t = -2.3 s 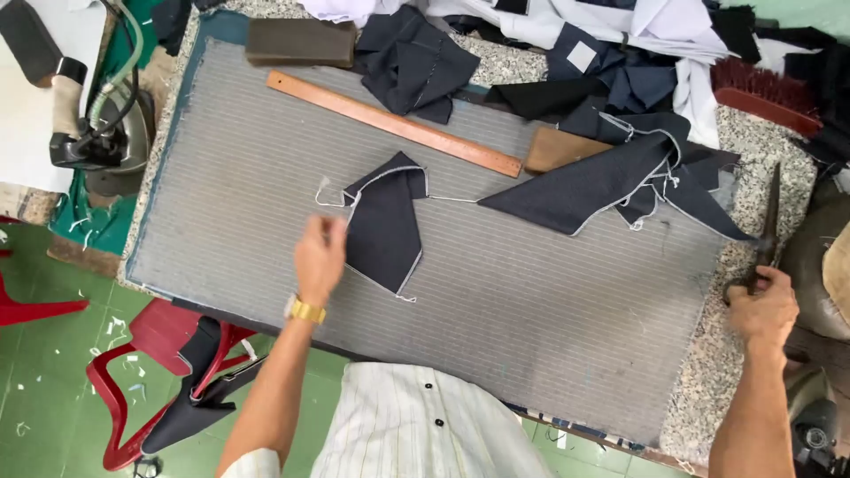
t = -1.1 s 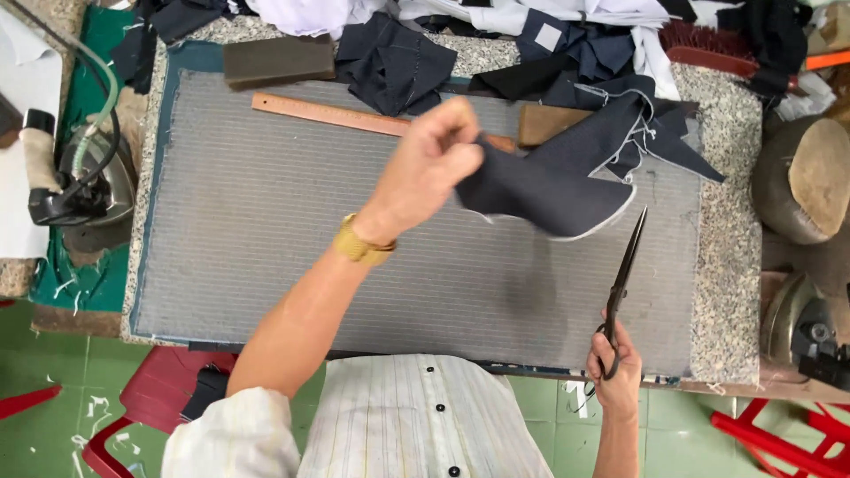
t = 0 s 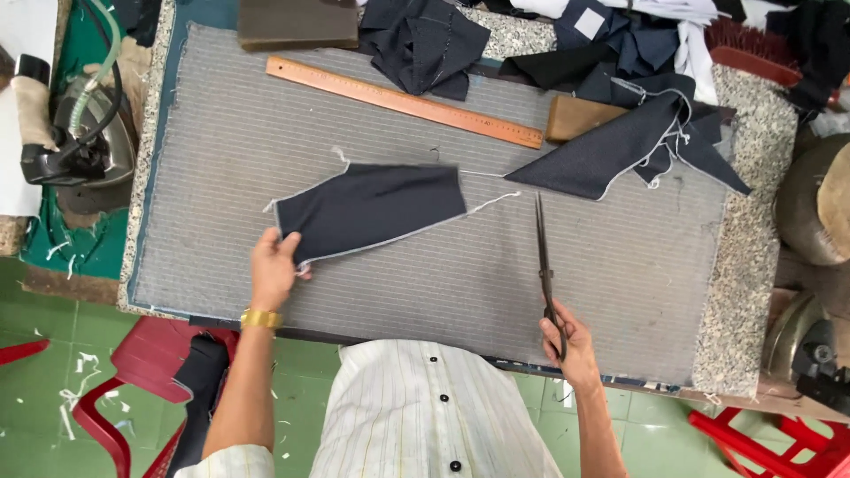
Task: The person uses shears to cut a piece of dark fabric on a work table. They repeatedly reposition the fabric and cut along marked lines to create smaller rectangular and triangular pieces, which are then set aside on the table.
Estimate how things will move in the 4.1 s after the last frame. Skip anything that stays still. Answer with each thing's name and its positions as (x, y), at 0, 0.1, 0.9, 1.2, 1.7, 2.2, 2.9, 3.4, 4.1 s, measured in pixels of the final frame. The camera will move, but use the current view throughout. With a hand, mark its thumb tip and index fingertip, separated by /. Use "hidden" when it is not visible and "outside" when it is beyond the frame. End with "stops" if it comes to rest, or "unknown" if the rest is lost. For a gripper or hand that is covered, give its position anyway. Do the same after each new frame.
large black tailor's shears: (546, 276) (540, 280) (500, 255) (509, 278) (519, 291) (527, 286) (489, 286) (503, 269) (496, 292)
dark fabric piece with white stitched edges: (369, 210) (355, 219) (330, 232) (332, 231) (333, 233) (357, 243) (360, 244) (359, 246) (323, 196)
left hand: (293, 233)/(293, 232) (275, 236)/(276, 236) (427, 263)/(419, 246) (426, 252)/(422, 247) (420, 250)/(415, 232) (448, 288)/(443, 278) (359, 202)/(354, 176) (365, 197)/(358, 198) (388, 185)/(380, 157)
right hand: (543, 321)/(544, 298) (543, 324)/(538, 302) (502, 295)/(505, 279) (522, 312)/(512, 300) (528, 330)/(522, 314) (534, 322)/(525, 309) (494, 326)/(496, 309) (503, 308)/(510, 297) (509, 333)/(505, 314)

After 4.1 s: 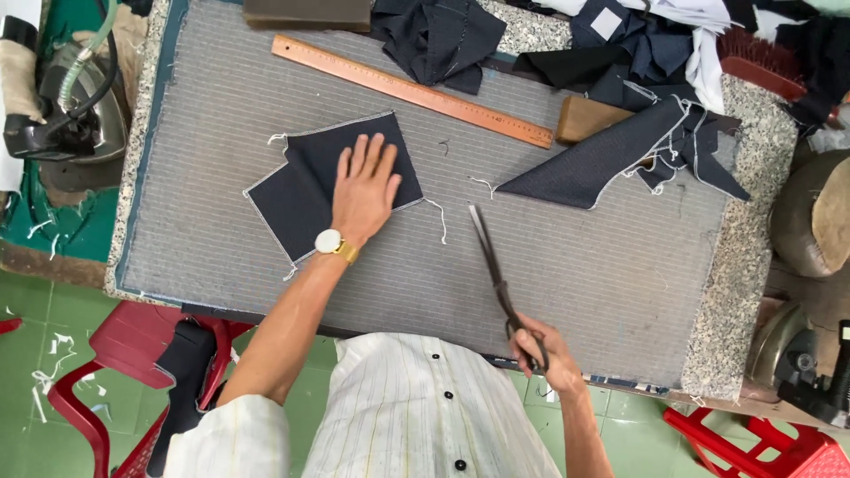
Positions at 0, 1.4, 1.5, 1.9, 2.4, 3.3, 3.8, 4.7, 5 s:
large black tailor's shears: (502, 289) (511, 264) (509, 265) (519, 260) (513, 248) (466, 270) (405, 266) (397, 301) (377, 302)
dark fabric piece with white stitched edges: (332, 183) (394, 244) (394, 244) (401, 246) (411, 247) (394, 246) (393, 246) (386, 247) (385, 252)
left hand: (399, 175)/(392, 145) (467, 325)/(478, 310) (444, 285)/(444, 276) (426, 211)/(429, 208) (437, 203)/(432, 205) (343, 188)/(344, 181) (348, 186)/(344, 188) (289, 268)/(288, 268) (309, 275)/(298, 271)
right hand: (515, 331)/(509, 312) (526, 310)/(520, 289) (528, 308)/(524, 290) (545, 293)/(541, 276) (538, 284)/(536, 262) (485, 292)/(466, 291) (424, 282)/(410, 287) (421, 325)/(418, 319) (393, 327)/(400, 314)

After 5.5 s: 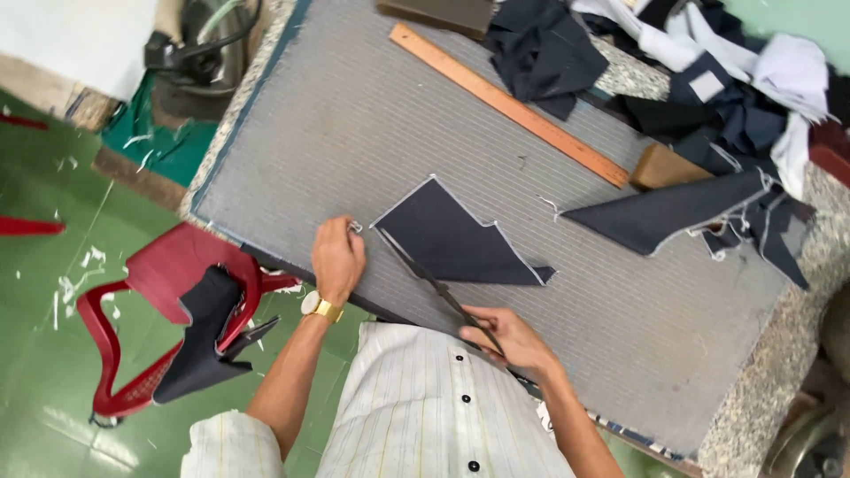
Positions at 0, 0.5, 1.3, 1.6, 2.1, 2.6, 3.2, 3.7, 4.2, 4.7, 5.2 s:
large black tailor's shears: (438, 288) (632, 342) (705, 346) (706, 334) (714, 317) (721, 315) (719, 312) (723, 309) (733, 325) (733, 330) (728, 325)
dark fabric piece with white stitched edges: (454, 239) (479, 247) (539, 186) (485, 163) (469, 160) (467, 162) (464, 157) (464, 157) (457, 157) (447, 137) (446, 127)
dark fabric piece with white stitched edges and chalk cross: (660, 212) (660, 212) (660, 212) (660, 212) (660, 212) (660, 212) (660, 212) (660, 212) (660, 212) (660, 212) (636, 249)
left hand: (352, 235)/(354, 227) (434, 219)/(435, 209) (506, 129)/(506, 127) (414, 148)/(390, 122) (394, 285)/(376, 295) (396, 124)/(389, 113) (370, 155)/(372, 158) (372, 228)/(368, 229) (489, 236)/(491, 204) (586, 193)/(592, 159) (596, 266)/(572, 269)
right hand: (458, 335)/(457, 310) (618, 375)/(609, 393) (677, 365)/(676, 366) (676, 349)/(687, 350) (675, 343)/(688, 348) (662, 344)/(688, 337) (662, 345)/(684, 336) (664, 343)/(689, 335) (670, 349)/(702, 341) (672, 352)/(702, 346) (694, 356)/(701, 349)

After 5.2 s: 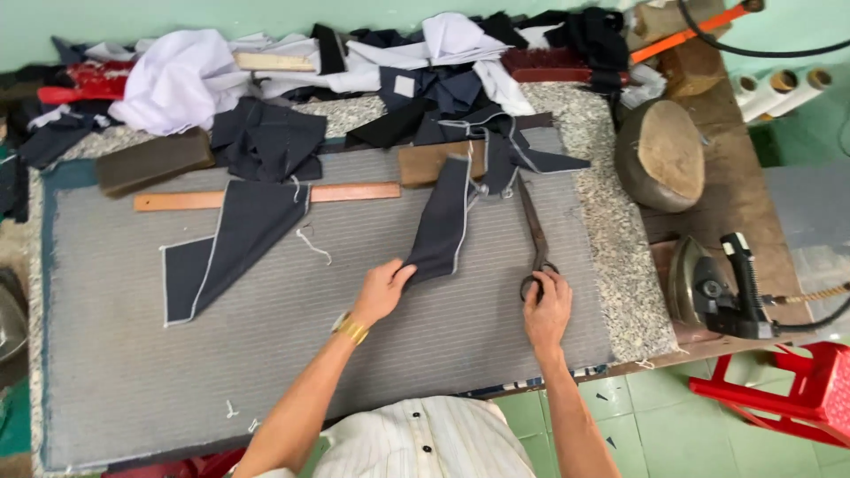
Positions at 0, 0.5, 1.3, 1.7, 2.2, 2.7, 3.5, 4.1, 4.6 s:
large black tailor's shears: (538, 242) (535, 239) (483, 305) (416, 283) (405, 271) (433, 278) (419, 283) (439, 371) (427, 380)
dark fabric piece with white stitched edges and chalk cross: (436, 232) (347, 281) (342, 277) (342, 279) (342, 278) (341, 278) (341, 279) (339, 273) (337, 271)
left hand: (414, 267)/(401, 282) (265, 315)/(262, 315) (387, 297)/(383, 268) (389, 298)/(385, 270) (391, 298)/(386, 270) (390, 298)/(384, 270) (389, 299)/(384, 271) (390, 297)/(395, 277) (395, 311)/(394, 278)
right hand: (535, 282)/(535, 274) (532, 283)/(531, 271) (498, 329)/(478, 320) (421, 310)/(429, 309) (403, 305)/(413, 302) (437, 302)/(442, 308) (424, 313)/(427, 317) (444, 412)/(440, 394) (430, 421)/(425, 405)

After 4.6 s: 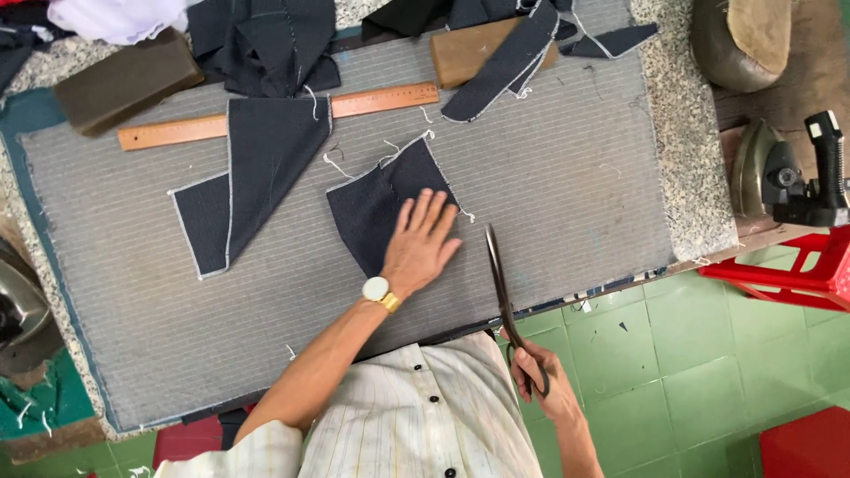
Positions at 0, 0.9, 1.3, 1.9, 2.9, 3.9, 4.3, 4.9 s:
large black tailor's shears: (506, 311) (521, 270) (606, 182) (602, 186) (602, 186) (604, 173) (609, 183) (606, 181)
dark fabric piece with white stitched edges and chalk cross: (386, 203) (387, 203) (389, 207) (397, 207) (410, 235) (417, 235) stops
left hand: (461, 242)/(454, 206) (414, 239)/(407, 222) (406, 231)/(377, 234) (371, 228)/(368, 232) (323, 268)/(317, 264) (387, 150)/(383, 153) (430, 124)/(427, 127) (517, 167)/(510, 172)
right hand: (517, 351)/(500, 333) (509, 308)/(505, 293) (586, 220)/(607, 211) (442, 205)/(464, 203) (493, 226)/(510, 203) (585, 214)/(594, 193) (587, 239)/(592, 220) (596, 231)/(601, 211)

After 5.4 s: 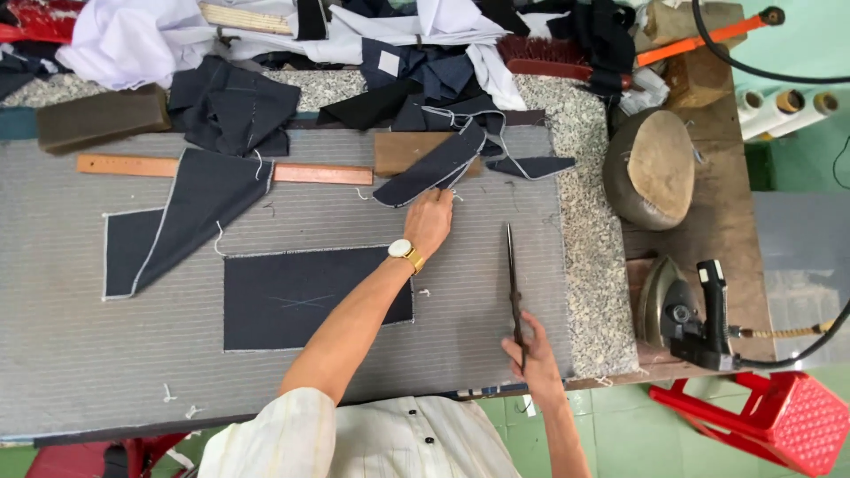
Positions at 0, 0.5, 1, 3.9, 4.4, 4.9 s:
large black tailor's shears: (515, 299) (518, 260) (530, 233) (502, 252) (504, 249) (515, 256)
dark fabric piece with white stitched edges and chalk cross: (315, 297) (315, 297) (315, 297) (316, 292) (357, 287) (357, 287)
left hand: (447, 203)/(447, 202) (436, 230)/(443, 218) (442, 224)/(454, 200) unknown
right hand: (505, 341)/(519, 314) (534, 296)/(533, 286) (554, 257)/(555, 245) (401, 288)/(416, 294) (491, 278)/(507, 267) (509, 305)/(525, 274)

